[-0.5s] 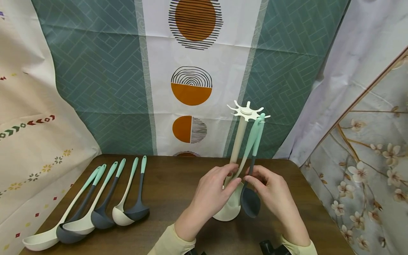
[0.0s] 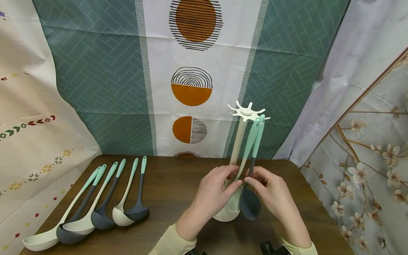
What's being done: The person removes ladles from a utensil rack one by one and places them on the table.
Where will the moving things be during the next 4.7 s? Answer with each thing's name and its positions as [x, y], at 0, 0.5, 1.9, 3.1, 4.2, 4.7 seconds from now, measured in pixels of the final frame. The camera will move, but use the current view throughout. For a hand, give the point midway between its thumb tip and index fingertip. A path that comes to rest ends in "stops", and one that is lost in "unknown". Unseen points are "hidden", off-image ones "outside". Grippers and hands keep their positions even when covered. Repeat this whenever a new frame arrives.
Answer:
white ladle with mint handle: [241, 168] [239, 169] [239, 173] [230, 177] [194, 170] [182, 167]
left hand: [239, 177] [237, 181] [236, 185] [227, 188] [193, 179] [181, 175]

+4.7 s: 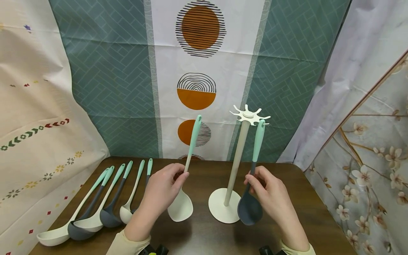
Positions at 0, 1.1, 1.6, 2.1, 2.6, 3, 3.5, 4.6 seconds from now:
white ladle with mint handle: [187, 168] [171, 176] [167, 178] [164, 180] [163, 183] [161, 184] [159, 185] [158, 188]
left hand: [185, 175] [170, 181] [166, 183] [163, 184] [162, 188] [160, 187] [159, 189] [158, 191]

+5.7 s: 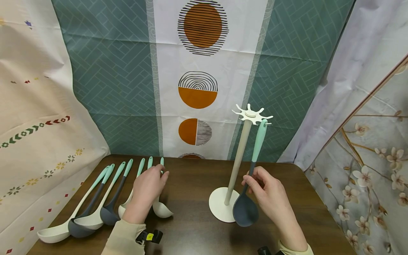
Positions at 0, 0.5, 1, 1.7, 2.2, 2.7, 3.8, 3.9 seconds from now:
dark gray ladle with mint handle: [250, 174] [250, 175] [248, 175] [243, 177] [244, 175] [243, 175] [238, 176] [238, 176]
left hand: [164, 173] [170, 171] [174, 172] [174, 172] [174, 172] [176, 172] [208, 171] [212, 170]
right hand: [243, 181] [244, 182] [242, 184] [238, 185] [235, 182] [234, 185] [229, 187] [228, 187]

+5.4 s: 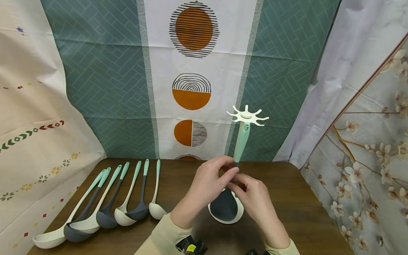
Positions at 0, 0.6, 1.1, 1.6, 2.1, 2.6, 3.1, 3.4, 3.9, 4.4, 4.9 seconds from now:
dark gray ladle with mint handle: [233, 172] [231, 173] [230, 172] [228, 173] [229, 173] [229, 173] [228, 173] [227, 173] [216, 175] [208, 176] [199, 176]
left hand: [235, 168] [233, 169] [232, 170] [231, 171] [232, 171] [232, 172] [231, 171] [229, 172] [218, 173] [209, 174] [201, 172]
right hand: [226, 185] [237, 175] [236, 169] [230, 169] [229, 172] [230, 171] [230, 172] stops

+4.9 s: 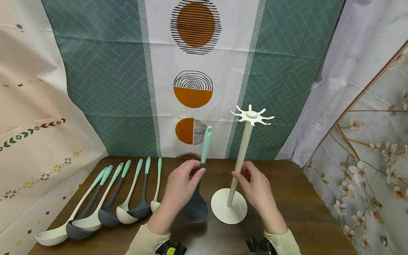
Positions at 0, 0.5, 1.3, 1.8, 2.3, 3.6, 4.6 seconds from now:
dark gray ladle with mint handle: [201, 174] [195, 174] [186, 175] [183, 175] [182, 176] [178, 184] [177, 189]
left hand: [202, 170] [195, 169] [186, 169] [182, 170] [181, 172] [175, 181] [175, 188]

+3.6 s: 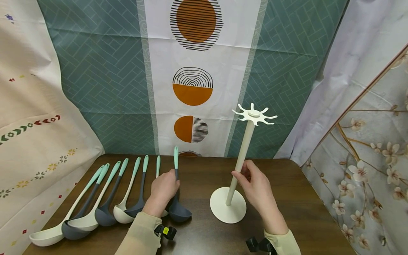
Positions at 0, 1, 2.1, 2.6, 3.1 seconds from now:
dark gray ladle with mint handle: [177, 183] [176, 188] [176, 190] [174, 196] [174, 196]

